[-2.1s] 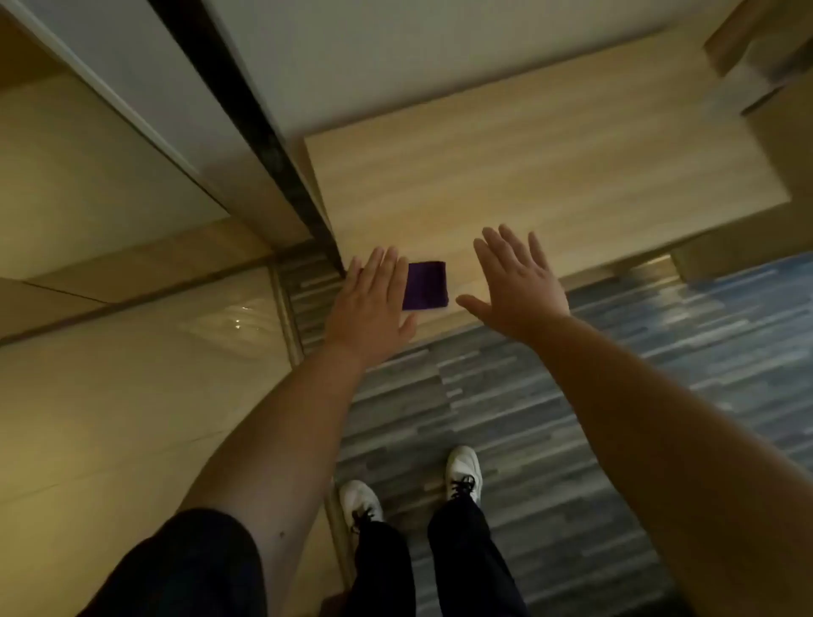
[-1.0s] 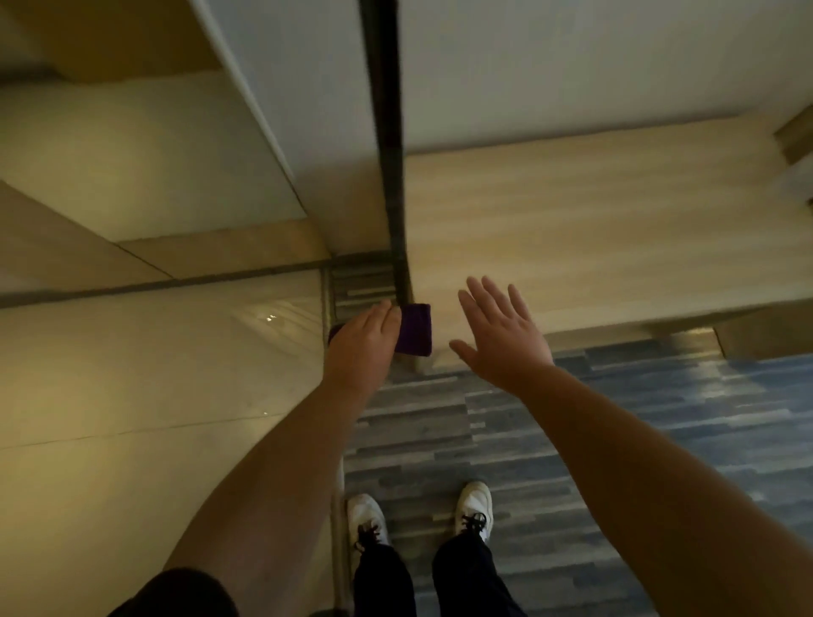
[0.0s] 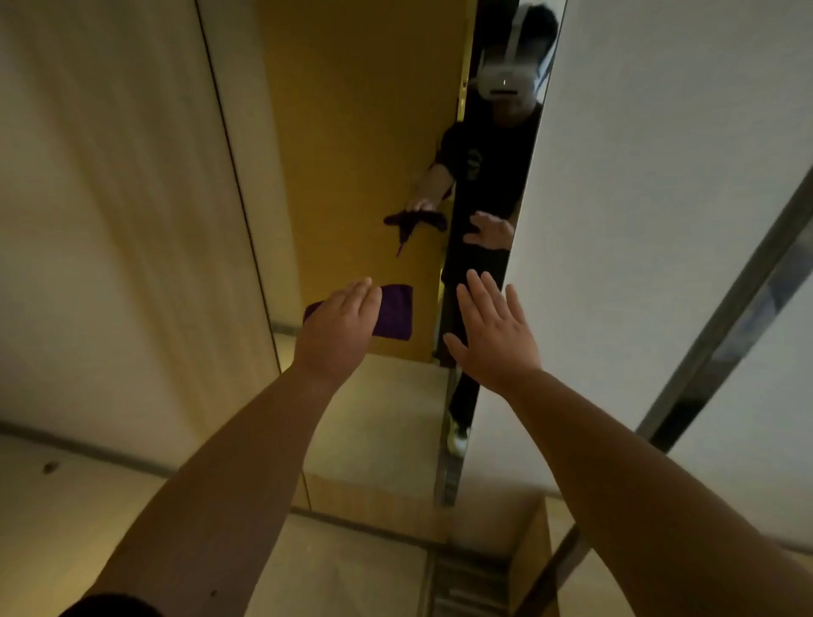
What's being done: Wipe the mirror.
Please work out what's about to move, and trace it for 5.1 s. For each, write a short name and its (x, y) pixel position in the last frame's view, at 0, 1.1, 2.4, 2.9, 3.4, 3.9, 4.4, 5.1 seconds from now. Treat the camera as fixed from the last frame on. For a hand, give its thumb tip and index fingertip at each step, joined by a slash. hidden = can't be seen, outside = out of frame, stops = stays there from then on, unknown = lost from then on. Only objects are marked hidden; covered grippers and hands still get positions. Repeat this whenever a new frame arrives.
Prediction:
purple rag: (363, 314) outside (235, 5) outside outside outside outside (414, 5)
left hand: (347, 326)/(365, 293) outside (267, 30)/outside outside outside outside outside (420, 24)/outside
right hand: (447, 329)/(463, 278) outside outside outside outside outside outside outside

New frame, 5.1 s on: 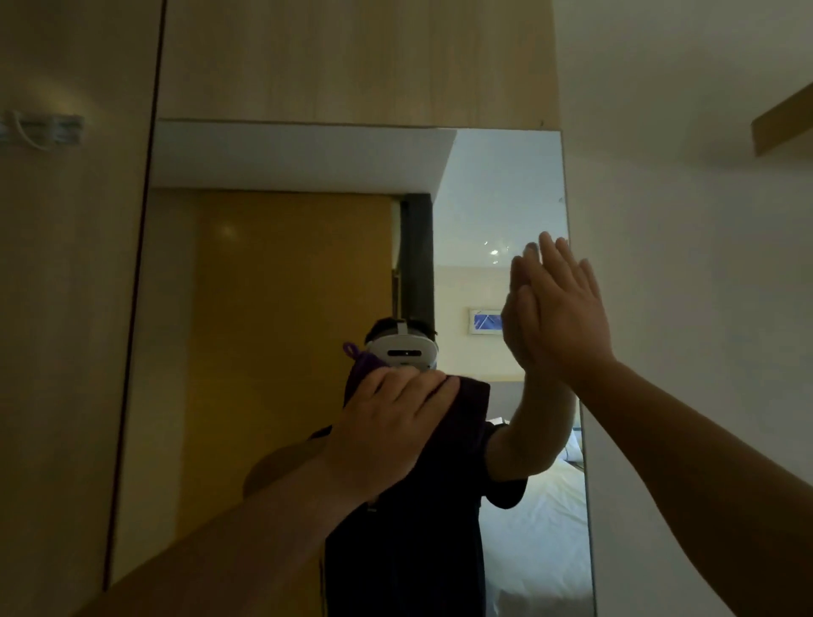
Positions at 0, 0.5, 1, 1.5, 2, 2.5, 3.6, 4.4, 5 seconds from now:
purple rag: (419, 402) (474, 145) (537, 424) (513, 150) (531, 435) (350, 493) outside (300, 388) outside
left hand: (424, 415)/(443, 375) (504, 164)/(494, 120) (559, 447)/(565, 393) (541, 170)/(535, 124) (544, 466)/(560, 408) (362, 493)/(384, 457) outside/(223, 610) (336, 413)/(326, 352) outside
right hand: (527, 284)/(528, 251) (579, 273)/(570, 245) (582, 302)/(582, 269) (605, 301)/(606, 264) (605, 314)/(603, 284) (498, 381)/(500, 337) (338, 468)/(353, 418) (435, 455)/(444, 403) (435, 503)/(442, 453)

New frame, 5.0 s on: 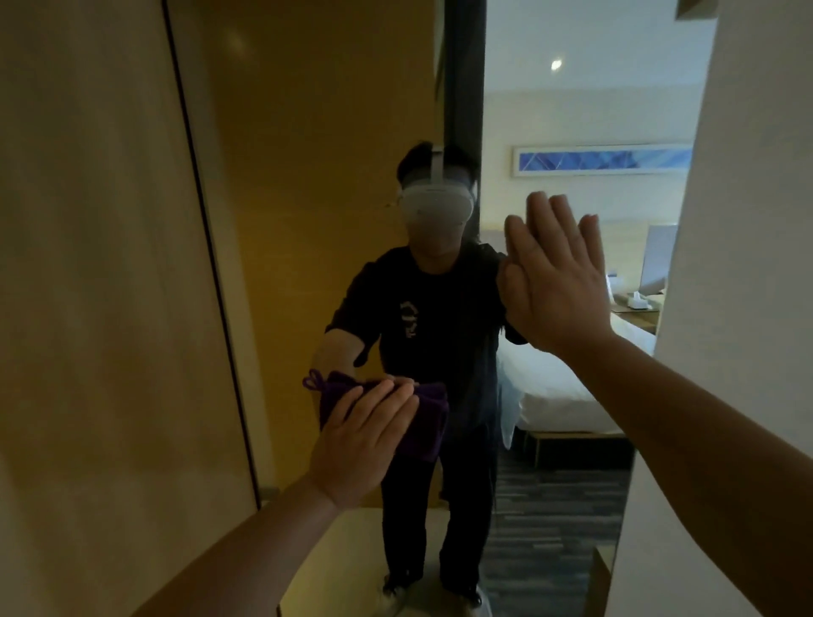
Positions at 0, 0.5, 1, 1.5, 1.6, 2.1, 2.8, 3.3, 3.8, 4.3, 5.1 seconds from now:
purple rag: (384, 415) (492, 111) (478, 410) (580, 79) (582, 122) (542, 419) (436, 430) (255, 458) (303, 526) (291, 395) (330, 549)
left hand: (393, 418)/(412, 390) (526, 149)/(524, 62) (494, 418)/(508, 384) (610, 107)/(616, 26) (613, 154)/(619, 76) (556, 437)/(570, 400) (447, 427)/(462, 401) (258, 457)/(275, 426) (325, 526)/(318, 508) (316, 412)/(310, 371) (348, 548)/(347, 535)
right hand: (514, 258)/(520, 217) (594, 227)/(618, 161) (606, 214)/(620, 164) (704, 201)/(721, 156) (701, 209)/(716, 166) (682, 228)/(705, 183) (582, 327)/(578, 276) (398, 467)/(400, 415) (399, 509)/(416, 466) (415, 494)/(435, 453) (459, 499)/(479, 455)

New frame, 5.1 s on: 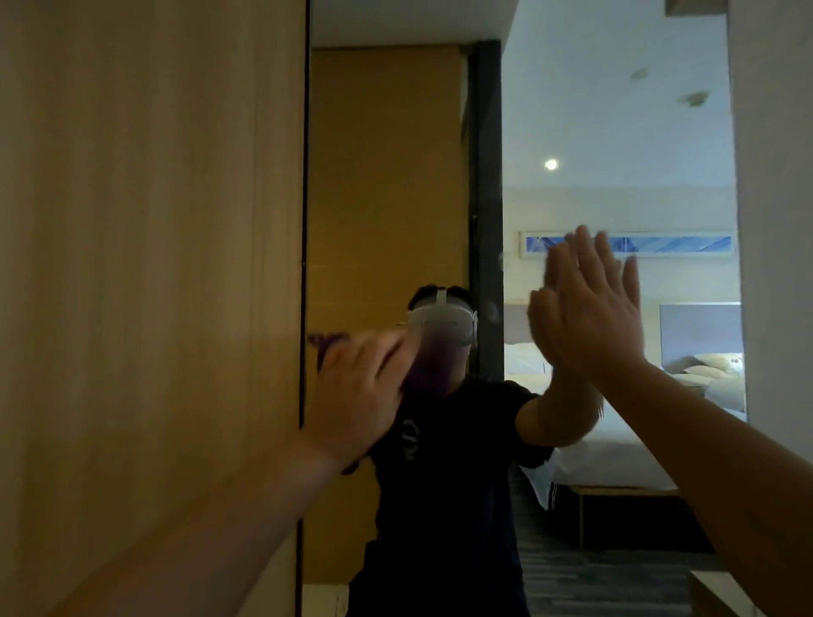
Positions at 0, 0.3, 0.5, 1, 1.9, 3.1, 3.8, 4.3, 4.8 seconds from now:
purple rag: (385, 363) (428, 170) (440, 291) (441, 437) (537, 476) (619, 479) (661, 165) (711, 417) (591, 570)
left hand: (403, 378)/(410, 329) (462, 191)/(453, 139) (471, 319)/(466, 259) (452, 444)/(474, 405) (552, 509)/(573, 453) (639, 507)/(657, 451) (671, 193)/(691, 141) (744, 445)/(760, 387) (615, 581)/(628, 549)
right hand: (543, 287)/(561, 242) (551, 294)/(568, 250) (552, 292)/(566, 251) (610, 301)/(629, 256) (648, 317)/(648, 279) (768, 370)/(755, 346) (771, 346)/(807, 307) (776, 355)/(805, 316) (753, 416)/(772, 377)

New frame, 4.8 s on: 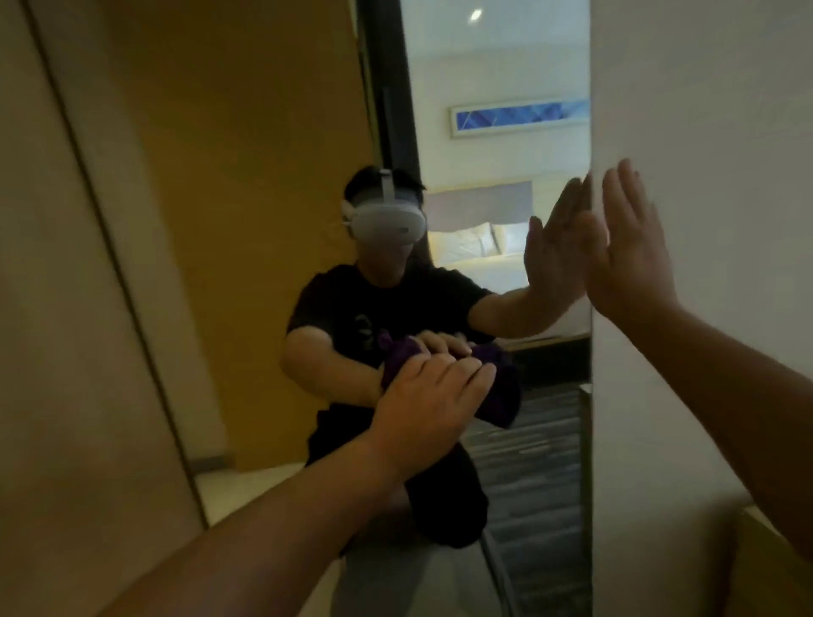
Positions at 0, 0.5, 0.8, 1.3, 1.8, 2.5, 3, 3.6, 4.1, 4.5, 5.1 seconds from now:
purple rag: (450, 382) (211, 370) (215, 311) (284, 592) (270, 268) (331, 611) (368, 269) (452, 571) (468, 292) (500, 385) (515, 401)
left hand: (468, 386)/(483, 359) (236, 373)/(229, 337) (250, 323)/(233, 273) (288, 598)/(314, 562) (296, 288)/(281, 234) outside/(361, 589) (373, 287)/(383, 236) (467, 579)/(485, 547) (466, 290)/(480, 259) (517, 399)/(530, 357) (524, 396)/(536, 372)
right hand: (589, 212)/(614, 172) (345, 385)/(343, 334) (340, 378)/(342, 330) (340, 378)/(344, 328) (413, 340)/(419, 286) (422, 344)/(431, 291) (491, 312)/(499, 264) (518, 337)/(522, 292) (608, 312)/(623, 271) (601, 316)/(613, 281) (625, 332)/(634, 293)

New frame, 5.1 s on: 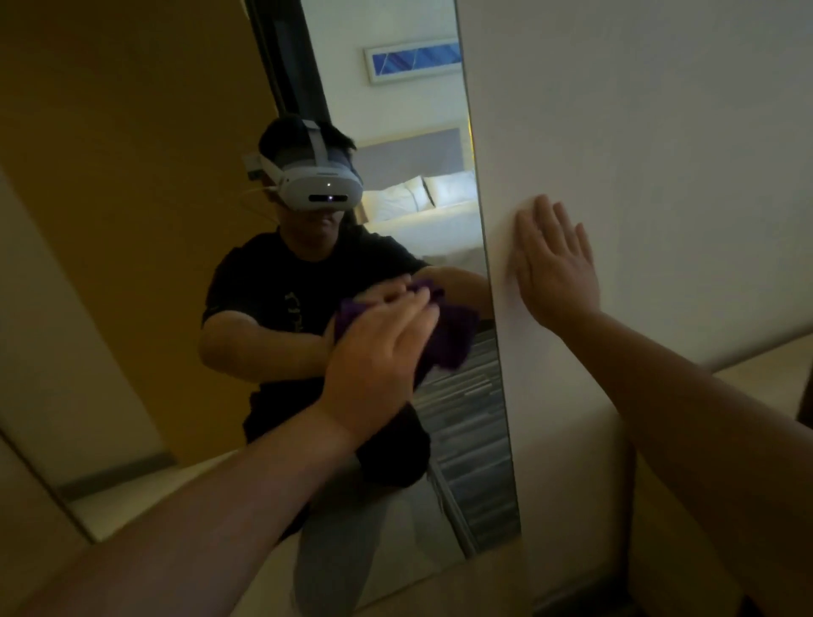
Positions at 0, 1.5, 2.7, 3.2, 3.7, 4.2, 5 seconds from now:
purple rag: (406, 335) (201, 616) outside (214, 462) outside (297, 407) (393, 594)
left hand: (414, 327)/(427, 302) (188, 588)/(204, 560) outside (207, 465)/(208, 434) outside/(355, 614) (279, 403)/(292, 375) (401, 610)/(425, 580)
right hand: (519, 251)/(526, 211) (310, 466)/(296, 429) (315, 451)/(297, 416) (358, 457)/(355, 408) (361, 449)/(353, 413) (434, 418)/(435, 378) (437, 419)/(439, 379)

